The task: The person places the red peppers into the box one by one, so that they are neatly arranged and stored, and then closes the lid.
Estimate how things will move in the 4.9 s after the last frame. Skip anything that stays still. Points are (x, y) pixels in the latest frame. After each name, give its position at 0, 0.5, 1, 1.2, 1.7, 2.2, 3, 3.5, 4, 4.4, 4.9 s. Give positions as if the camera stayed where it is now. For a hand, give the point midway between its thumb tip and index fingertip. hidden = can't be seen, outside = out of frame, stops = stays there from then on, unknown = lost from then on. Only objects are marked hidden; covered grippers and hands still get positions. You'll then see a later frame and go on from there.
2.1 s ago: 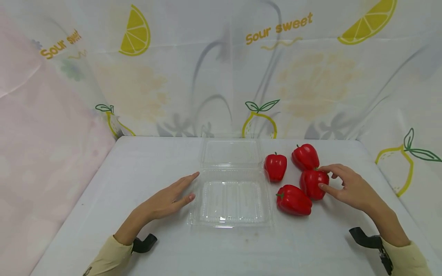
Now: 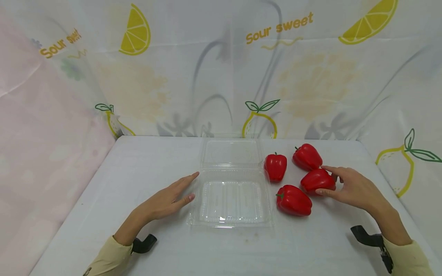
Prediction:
red bell pepper: (318, 181) (318, 180) (317, 178) (315, 176) (306, 176) (297, 176) (274, 179) (259, 184) (244, 190) (235, 193) (225, 198)
right hand: (318, 183) (317, 181) (318, 177) (318, 177) (311, 176) (299, 176) (276, 179) (259, 184) (244, 189) (235, 193) (224, 198)

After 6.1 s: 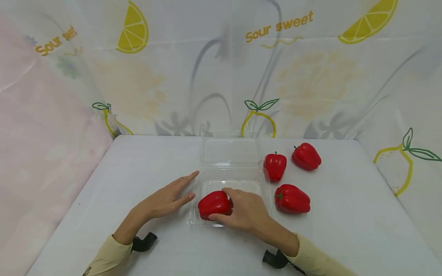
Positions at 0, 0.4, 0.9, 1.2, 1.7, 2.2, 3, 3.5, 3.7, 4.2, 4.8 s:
right hand: (213, 206) (213, 207) (222, 202) (231, 196) (246, 192) (258, 187) (273, 191) (278, 198) (279, 199) (283, 201) (290, 198)

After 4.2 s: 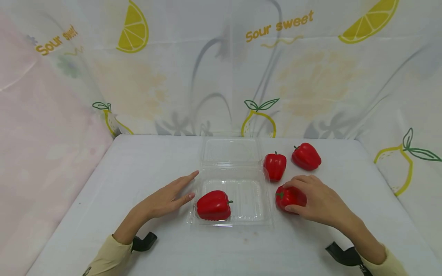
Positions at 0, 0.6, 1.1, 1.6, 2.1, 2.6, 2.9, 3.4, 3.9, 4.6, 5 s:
red bell pepper: (293, 199) (295, 201) (296, 200) (296, 199) (296, 199) (296, 199) (296, 198) (296, 199) (299, 196) (296, 187) (285, 185)
right hand: (283, 201) (290, 198) (293, 194) (298, 193) (294, 189) (294, 196) (293, 198) (292, 198) (295, 195) (294, 186) (284, 184)

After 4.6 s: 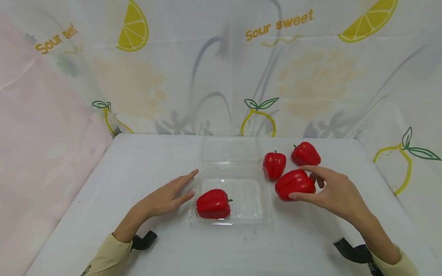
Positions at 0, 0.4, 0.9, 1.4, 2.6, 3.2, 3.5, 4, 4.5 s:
red bell pepper: (295, 186) (284, 184) (273, 186) (265, 189) (252, 199) (249, 203) stops
right hand: (293, 185) (283, 183) (272, 185) (264, 188) (249, 198) (246, 202) (246, 203) (245, 203) (251, 200)

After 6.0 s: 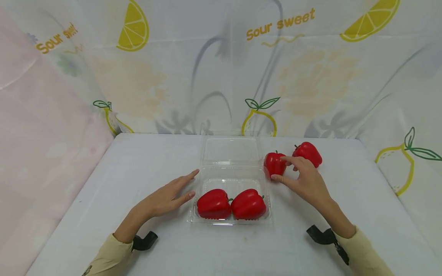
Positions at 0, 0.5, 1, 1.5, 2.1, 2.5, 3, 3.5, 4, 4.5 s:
right hand: (275, 170) (274, 167) (274, 168) (276, 169) (279, 171) (280, 169) (281, 168) (282, 169) (284, 166) (282, 162)

